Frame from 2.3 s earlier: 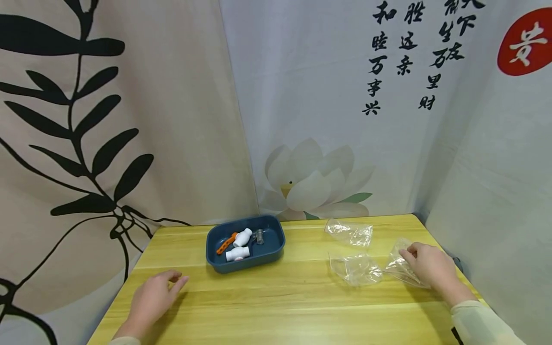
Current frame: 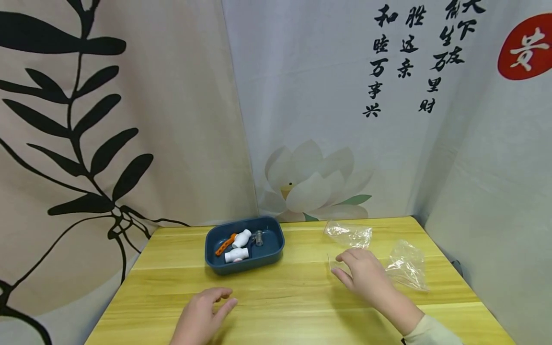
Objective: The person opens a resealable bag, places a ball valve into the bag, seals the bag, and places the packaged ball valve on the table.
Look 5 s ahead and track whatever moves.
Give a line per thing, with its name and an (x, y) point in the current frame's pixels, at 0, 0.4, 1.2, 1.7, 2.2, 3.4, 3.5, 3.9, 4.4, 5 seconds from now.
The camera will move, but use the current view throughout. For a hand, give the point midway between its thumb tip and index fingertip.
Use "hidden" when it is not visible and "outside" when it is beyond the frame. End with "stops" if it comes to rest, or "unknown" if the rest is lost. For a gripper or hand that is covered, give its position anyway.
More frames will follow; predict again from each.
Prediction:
clear resealable plastic bag: (345, 268) (345, 268) (354, 269) (335, 267) (307, 274) (296, 307) (296, 307) (295, 308) (293, 306) (291, 292)
left hand: (231, 296) (240, 300) (250, 307) (251, 308) (259, 308) (285, 317) (285, 317) (287, 316) (284, 323) (280, 297)
right hand: (330, 265) (324, 280) (339, 279) (334, 274) (312, 270) (300, 296) (300, 298) (299, 313) (309, 311) (300, 301)

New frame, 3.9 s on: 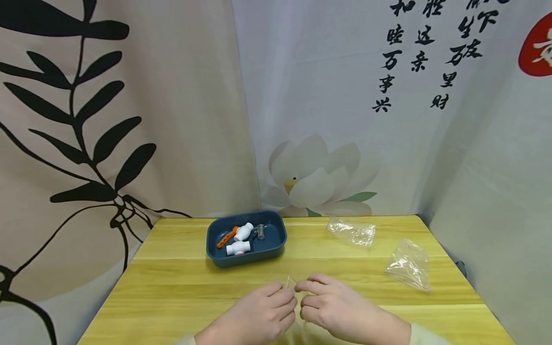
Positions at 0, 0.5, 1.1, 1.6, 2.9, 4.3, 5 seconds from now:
clear resealable plastic bag: (298, 310) (295, 307) (294, 292) (296, 300) (298, 298) (301, 295) (303, 275)
left hand: (288, 313) (284, 320) (281, 294) (282, 308) (283, 306) (291, 297) (260, 287)
right hand: (300, 311) (311, 309) (301, 298) (311, 300) (306, 305) (322, 278) (328, 275)

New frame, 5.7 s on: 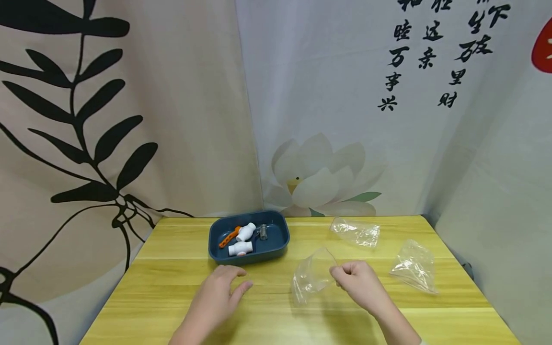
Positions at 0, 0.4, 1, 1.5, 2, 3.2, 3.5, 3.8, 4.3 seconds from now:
left hand: (245, 278) (229, 253) (235, 251) (237, 250) (241, 250) (235, 243) (231, 240) (231, 243) (221, 243)

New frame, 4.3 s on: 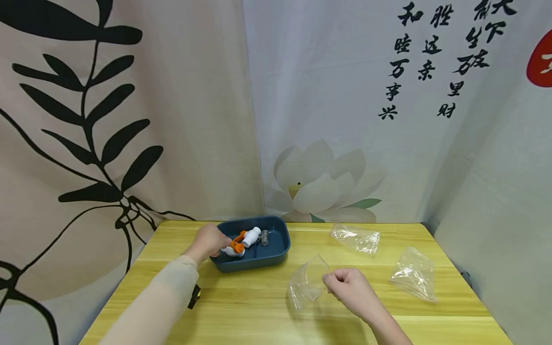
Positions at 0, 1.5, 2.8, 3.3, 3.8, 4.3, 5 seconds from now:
clear resealable plastic bag: (307, 285) (310, 282) (312, 287) (311, 289) (304, 289) (304, 291) (302, 297)
white ball valve with orange handle: (234, 250) (265, 244) (312, 263) (307, 267) (304, 271) (301, 279) (299, 295)
left hand: (223, 245) (238, 250) (289, 271) (294, 273) (295, 276) (294, 277) (289, 286)
right hand: (323, 286) (327, 285) (327, 280) (316, 281) (310, 283) (304, 285) (302, 288)

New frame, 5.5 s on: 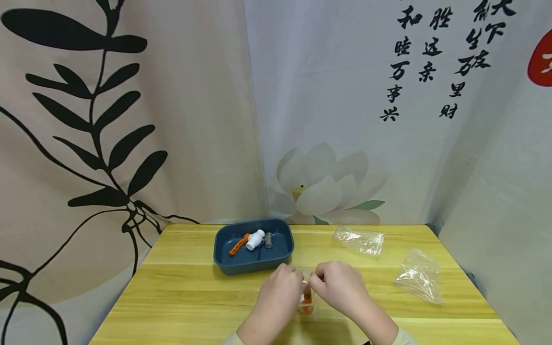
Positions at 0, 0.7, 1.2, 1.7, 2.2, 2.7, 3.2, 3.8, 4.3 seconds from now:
clear resealable plastic bag: (306, 299) (309, 287) (306, 288) (303, 291) (302, 293) (299, 293) (300, 293) (298, 297) (298, 298)
white ball valve with orange handle: (305, 297) (307, 294) (306, 295) (300, 297) (297, 301) (295, 301) (295, 300) (296, 306) (296, 305)
left hand: (297, 287) (300, 289) (293, 289) (288, 284) (288, 278) (286, 277) (284, 278) (278, 280) (276, 278)
right hand: (315, 283) (308, 270) (307, 266) (307, 268) (310, 271) (308, 269) (314, 283) stops

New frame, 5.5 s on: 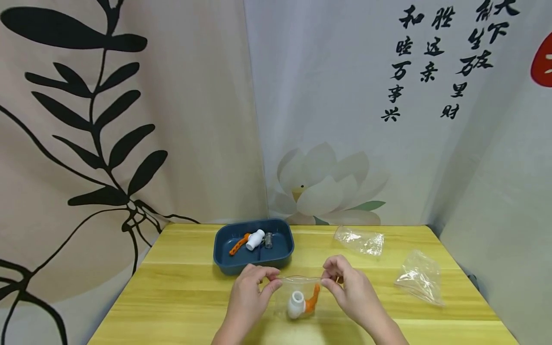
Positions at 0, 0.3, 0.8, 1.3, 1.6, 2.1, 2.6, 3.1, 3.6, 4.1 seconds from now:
right hand: (317, 275) (315, 279) (312, 286) (312, 288) stops

